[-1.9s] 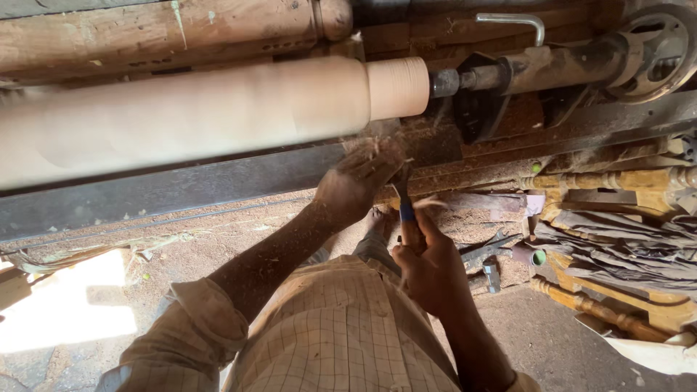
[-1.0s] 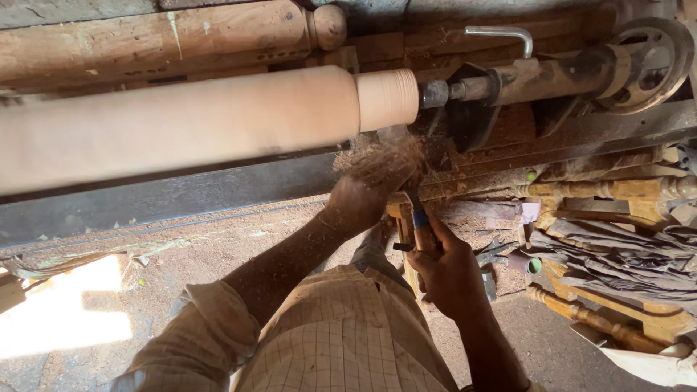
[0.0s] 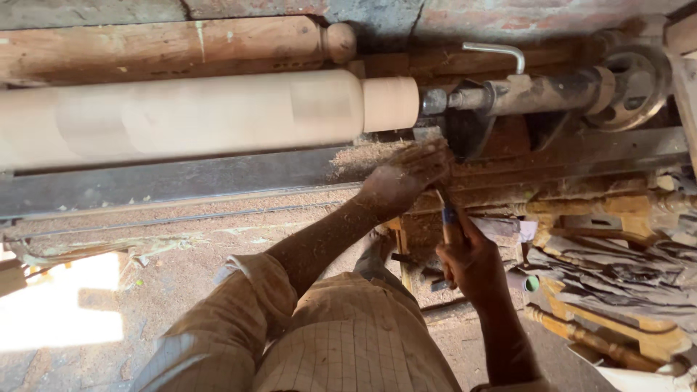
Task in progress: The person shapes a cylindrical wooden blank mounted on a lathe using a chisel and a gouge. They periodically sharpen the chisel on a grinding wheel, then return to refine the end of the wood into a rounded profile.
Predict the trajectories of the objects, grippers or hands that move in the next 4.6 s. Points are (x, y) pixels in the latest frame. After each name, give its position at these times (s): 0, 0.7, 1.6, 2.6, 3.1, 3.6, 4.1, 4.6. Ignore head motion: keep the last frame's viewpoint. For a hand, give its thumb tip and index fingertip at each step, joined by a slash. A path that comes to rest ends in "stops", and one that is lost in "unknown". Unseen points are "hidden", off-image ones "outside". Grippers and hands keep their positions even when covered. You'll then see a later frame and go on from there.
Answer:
wide chisel with blue-banded wooden handle: (443, 199) (486, 236) (415, 201) (397, 201) (393, 201) (404, 204) (424, 203) (458, 208)
left hand: (430, 176)/(458, 167) (419, 88)/(391, 70) (390, 191)/(417, 175) (376, 184)/(396, 173) (376, 184)/(393, 175) (385, 182)/(403, 176) (404, 179)/(422, 174) (433, 187)/(452, 156)
right hand: (439, 247)/(454, 202) (483, 283)/(498, 244) (408, 249)/(423, 200) (391, 250)/(407, 197) (388, 250)/(404, 200) (401, 248)/(416, 202) (421, 249)/(435, 207) (458, 255)/(468, 219)

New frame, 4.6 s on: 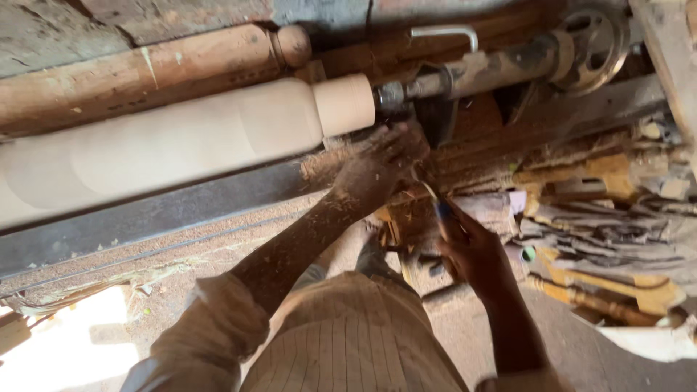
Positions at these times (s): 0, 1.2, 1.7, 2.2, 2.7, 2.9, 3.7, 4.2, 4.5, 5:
wide chisel with blue-banded wooden handle: (435, 197) (413, 138) (413, 138) (413, 138) (413, 138) (413, 138) hidden hidden hidden hidden
long flat pointed steel chisel: (477, 246) (477, 246) (484, 252) (417, 256) (343, 282) (306, 311) outside outside outside outside
left hand: (406, 180)/(421, 146) (416, 245)/(407, 201) (370, 272)/(376, 245) (397, 219)/(406, 191) (294, 245)/(321, 226) (219, 283)/(272, 260) outside outside outside outside
right hand: (440, 245)/(447, 206) (426, 270)/(434, 276) (442, 251)/(442, 259) (431, 325)/(435, 331) (408, 295)/(414, 302) (389, 302)/(400, 308) outside outside outside outside

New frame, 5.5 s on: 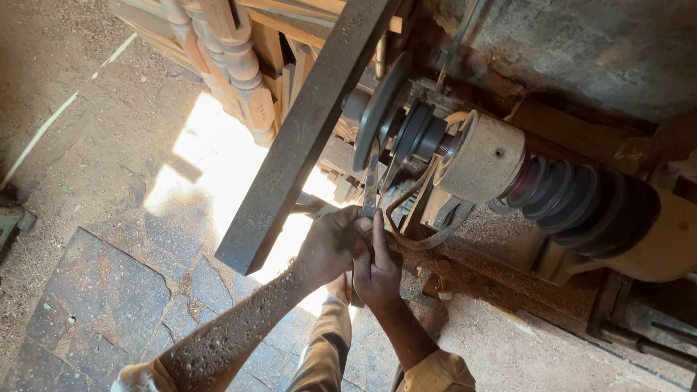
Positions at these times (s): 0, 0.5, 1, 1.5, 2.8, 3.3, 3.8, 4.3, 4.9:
long flat pointed steel chisel: (367, 218) (371, 214) (374, 214) (375, 211) (377, 217) (380, 211) (380, 212) (382, 228) (379, 211)
left hand: (369, 223)/(373, 227) (371, 219)/(372, 214) (375, 212)/(375, 225) (374, 216)/(373, 221) (375, 221)/(362, 227) (377, 212)/(368, 215) (384, 213)/(377, 212) (394, 219)/(392, 212) (378, 207)/(371, 223)
right hand: (360, 243)/(379, 211) (366, 237)/(383, 202) (366, 237)/(385, 204) (367, 236)/(388, 205) (375, 234)/(370, 219) (361, 233)/(395, 207) (374, 229)/(380, 201) (395, 231)/(378, 246) (364, 230)/(389, 203)

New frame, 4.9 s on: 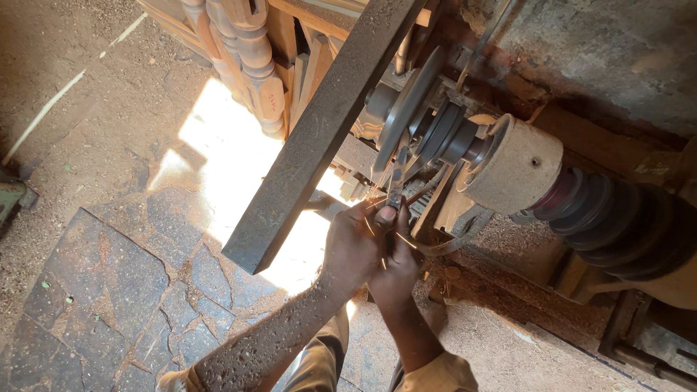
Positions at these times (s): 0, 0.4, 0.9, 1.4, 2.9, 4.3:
long flat pointed steel chisel: (391, 212) (393, 211) (392, 221) (397, 226) (397, 217) (366, 301)
left hand: (390, 209)/(382, 225) (393, 208)/(394, 220) (401, 209)/(383, 193) (414, 213)/(391, 189) (403, 212)/(376, 216) (377, 235)/(401, 254)
right hand: (374, 231)/(402, 205) (368, 227)/(410, 201) (396, 228)/(383, 206) (411, 226)/(383, 213) (398, 222)/(380, 209) (381, 276)/(367, 268)

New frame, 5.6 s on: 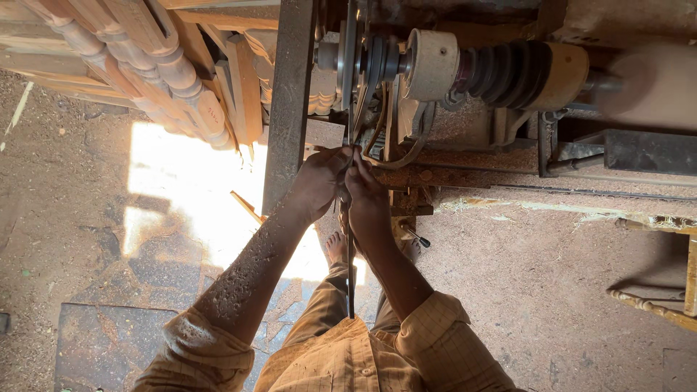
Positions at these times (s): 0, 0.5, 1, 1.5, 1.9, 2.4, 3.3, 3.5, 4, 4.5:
long flat pointed steel chisel: (350, 196) (352, 198) (358, 202) (405, 244) (440, 250) (549, 280) outside outside outside outside
left hand: (344, 151)/(359, 155) (345, 152)/(359, 158) (352, 154)/(367, 159) (394, 206)/(399, 205) (430, 238)/(435, 228) (552, 277)/(549, 260) outside outside outside outside
right hand: (352, 170)/(351, 147) (353, 174)/(352, 152) (359, 176)/(359, 155) (420, 253)/(391, 232) (454, 260)/(420, 241) (561, 292)/(522, 260) outside outside outside outside

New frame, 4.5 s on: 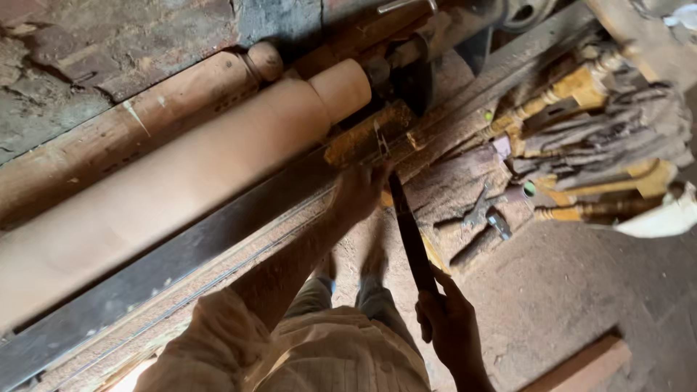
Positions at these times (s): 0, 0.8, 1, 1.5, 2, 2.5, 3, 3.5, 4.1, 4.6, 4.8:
long flat pointed steel chisel: (408, 229) (413, 201) (408, 200) (422, 200) (407, 198) (403, 198) (418, 191) (415, 200) (407, 202) stops
left hand: (386, 168)/(388, 174) (388, 160)/(393, 137) (389, 157)/(392, 136) (384, 164)/(396, 137) (384, 157)/(392, 134) (385, 154)/(389, 127) (384, 154)/(391, 127) (395, 153)/(399, 137) (387, 151)/(389, 140) (389, 151)/(389, 135) (390, 153)/(389, 131)
right hand: (423, 294)/(426, 269) (432, 262)/(440, 225) (424, 265)/(437, 231) (446, 262)/(455, 222) (433, 269)/(441, 228) (415, 259)/(428, 227) (440, 246)/(448, 209) (446, 270)/(447, 227) (436, 264)/(434, 228) (419, 265)/(423, 229) (425, 260)/(426, 226)

